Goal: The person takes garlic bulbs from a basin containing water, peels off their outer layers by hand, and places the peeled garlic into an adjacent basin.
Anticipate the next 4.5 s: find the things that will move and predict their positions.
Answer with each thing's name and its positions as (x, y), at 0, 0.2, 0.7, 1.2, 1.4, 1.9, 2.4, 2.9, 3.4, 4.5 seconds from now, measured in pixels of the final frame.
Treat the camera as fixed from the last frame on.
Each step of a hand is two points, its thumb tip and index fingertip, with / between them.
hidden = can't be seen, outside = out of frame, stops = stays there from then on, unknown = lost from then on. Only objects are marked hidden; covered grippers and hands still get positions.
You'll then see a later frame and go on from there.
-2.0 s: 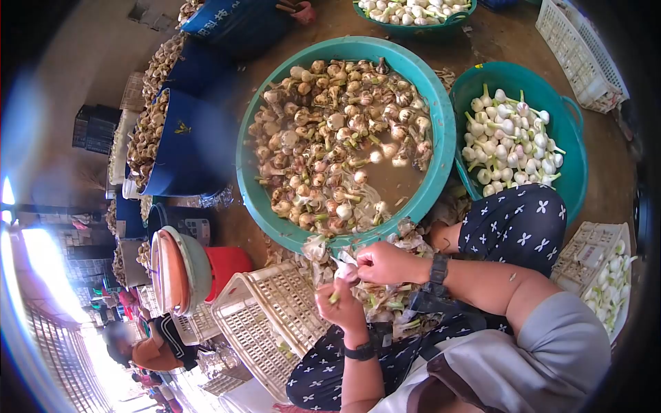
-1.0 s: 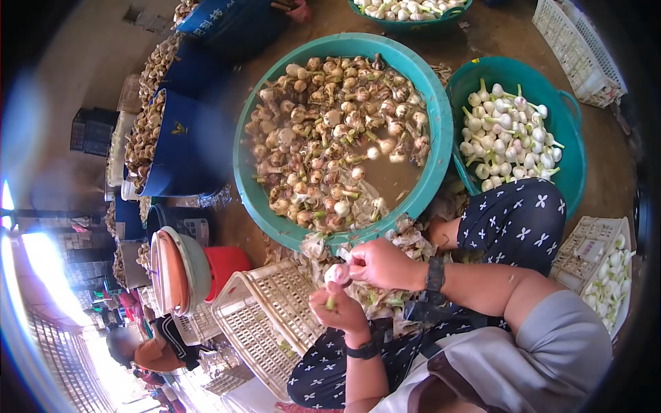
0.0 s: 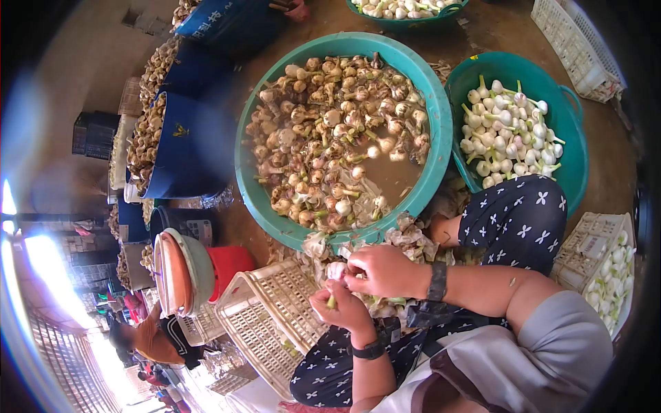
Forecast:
garlic bulb: (338, 272) (337, 275) (333, 277) (483, 145) hidden hidden hidden hidden hidden hidden
garlic bulb: hidden hidden hidden hidden hidden (351, 255) (360, 260) (354, 280) (368, 305) (445, 223)
left hand: (327, 280)/(331, 292) (324, 283)/(332, 291) (320, 281)/(325, 287) (306, 261)/(316, 219) (309, 233)/(313, 229) (344, 242)/(354, 244) (370, 271)/(357, 252) (343, 289)/(342, 284) (344, 306)/(348, 312) (305, 401)/(291, 376)
right hand: (352, 276)/(358, 269) (353, 273)/(361, 267) (353, 279)/(359, 268) (366, 191)/(370, 201) (354, 207)/(357, 209) (360, 260)/(370, 259) (371, 256)/(375, 259) (387, 291)/(383, 289) (382, 303)/(372, 288) (452, 196)/(429, 205)

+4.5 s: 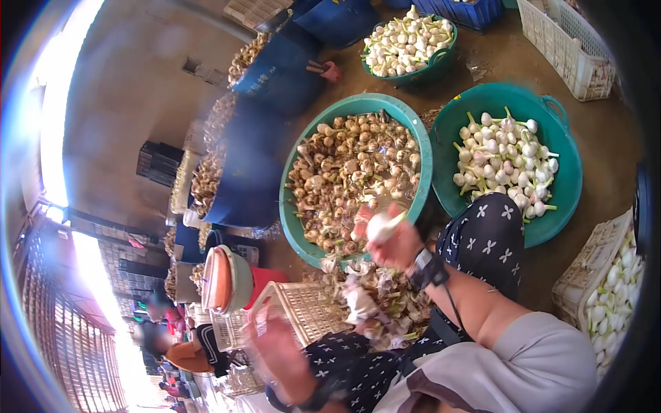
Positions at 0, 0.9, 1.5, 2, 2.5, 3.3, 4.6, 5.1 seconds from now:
garlic bulb: hidden (335, 214) (341, 219) (324, 221) (356, 194) hidden hidden hidden
garlic bulb: hidden hidden hidden hidden hidden (338, 230) (317, 230) hidden
garlic bulb: hidden hidden hidden hidden hidden (312, 200) (312, 200) (316, 216)
left hand: (265, 321)/(264, 306) (327, 216)/(337, 216) (333, 214)/(340, 211) (318, 223)/(322, 220) (317, 216)/(320, 210) (331, 220)/(339, 218) (308, 222)/(317, 220) (333, 217)/(338, 216)
right hand: (387, 209)/(364, 214) (334, 200)/(333, 193) (344, 212)/(346, 219) (341, 214)/(339, 219) (357, 170)/(336, 186) (340, 231)/(347, 232) (359, 199)/(365, 199) (341, 207)/(343, 204)

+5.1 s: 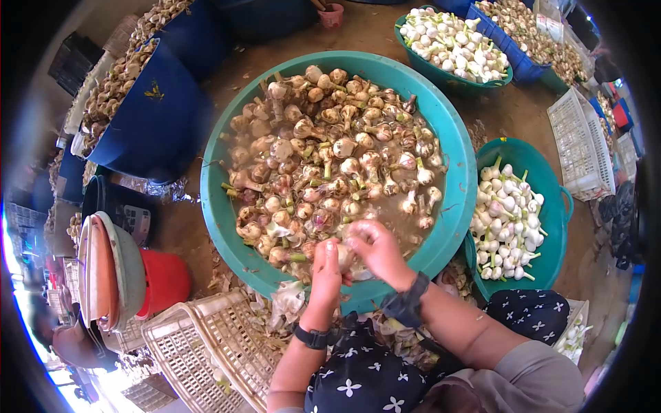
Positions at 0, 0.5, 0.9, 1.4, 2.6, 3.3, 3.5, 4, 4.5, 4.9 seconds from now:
garlic bulb: (342, 257) (340, 263) (351, 264) (321, 251) hidden hidden hidden hidden hidden hidden
garlic bulb: hidden hidden hidden hidden hidden (341, 270) (337, 271) (339, 274) (293, 253) (327, 258)
left hand: (338, 243)/(337, 238) (341, 254)/(342, 244) (351, 274)/(346, 245) (302, 249)/(319, 245) (223, 290)/(242, 262) (339, 266)/(347, 257) (327, 269)/(340, 250) (341, 284)/(340, 257) (286, 257)/(290, 251) (326, 274)/(320, 272)
right hand: (362, 232)/(363, 226) (352, 255)/(356, 265) (357, 245)/(352, 254) (420, 246)/(408, 252) (390, 235)/(392, 234) (351, 273)/(354, 277) (350, 264)/(352, 275) (354, 254)/(350, 265) (372, 270)/(360, 262) (330, 257)/(337, 255)

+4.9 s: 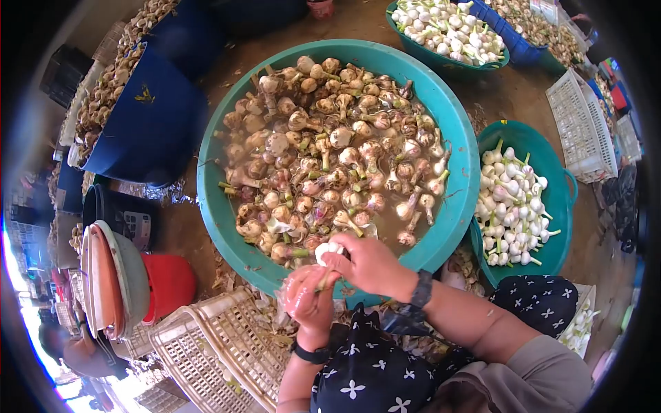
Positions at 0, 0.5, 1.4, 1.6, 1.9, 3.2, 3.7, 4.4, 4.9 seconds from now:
garlic bulb: (328, 254) (324, 254) (313, 254) (319, 258) (319, 259) (532, 207) hidden hidden hidden
garlic bulb: hidden hidden hidden hidden hidden hidden (317, 261) (337, 268) (287, 253)
left hand: (328, 270)/(321, 269) (320, 265)/(314, 265) (298, 259)/(299, 266) (307, 263)/(305, 273) (302, 262)/(302, 273) (286, 258)/(300, 250) (304, 246)/(316, 238) (342, 277)/(334, 245) (276, 255)/(284, 245)
right hand: (331, 252)/(339, 250) (353, 234)/(346, 250) (344, 252)/(345, 254) (334, 257)/(337, 253) (339, 253)/(337, 249) (439, 171)/(413, 168) (335, 251)/(334, 244) (347, 251)/(347, 261) (397, 240)/(380, 240)

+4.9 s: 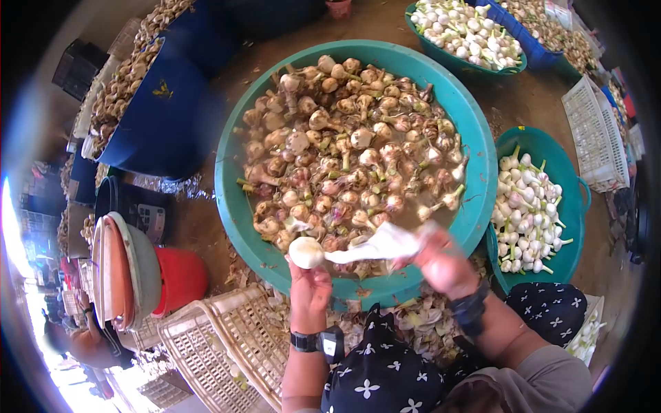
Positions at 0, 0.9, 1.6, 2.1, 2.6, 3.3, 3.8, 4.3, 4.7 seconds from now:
garlic bulb: hidden (362, 257) (358, 251) (324, 258) (336, 260) (576, 230) hidden hidden hidden
garlic bulb: hidden hidden hidden hidden hidden hidden (362, 256) (371, 257) (319, 235)
left hand: (294, 254)/(303, 244) (357, 240)/(363, 248) (345, 254)/(347, 241) (306, 245)/(315, 241) (324, 248)/(334, 245) (363, 235)/(371, 210) (356, 234)/(365, 233) (369, 268)/(372, 236) (315, 241)/(322, 233)
right hand: (418, 243)/(401, 242) (373, 265)/(382, 266) (379, 239)/(370, 245) (370, 271)/(371, 248) (347, 266)/(350, 256) (433, 209)/(421, 213) (370, 267)/(378, 268) (380, 240)/(376, 252) (404, 255)/(390, 254)

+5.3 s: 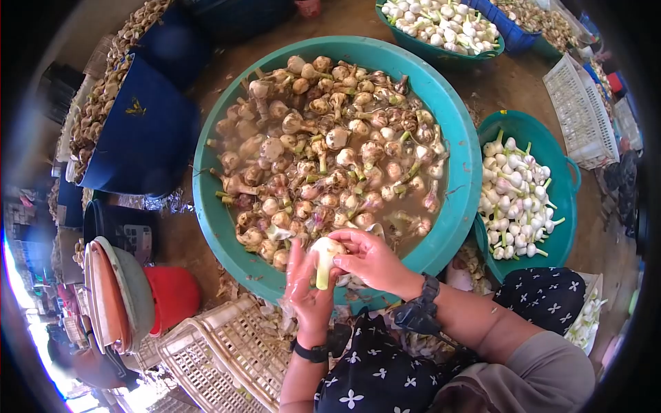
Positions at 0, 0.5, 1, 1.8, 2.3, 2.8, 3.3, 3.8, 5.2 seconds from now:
garlic bulb: (326, 254) (330, 255) (311, 260) (321, 263) (311, 265) (524, 229) hidden hidden hidden
left hand: (333, 264)/(319, 252) (340, 268)/(331, 258) (290, 260)/(292, 254) (299, 255)/(301, 253) (289, 258)/(299, 255) (287, 258)/(298, 249) (341, 246)/(347, 243) (337, 248)/(344, 246) (363, 239)/(349, 221)
right hand: (334, 255)/(329, 233) (353, 250)/(348, 245) (369, 254)/(370, 247) (338, 254)/(338, 254) (364, 253)/(367, 250) (433, 186)/(400, 179) (357, 242)/(356, 228) (356, 253)/(359, 256) (391, 223)/(391, 217)

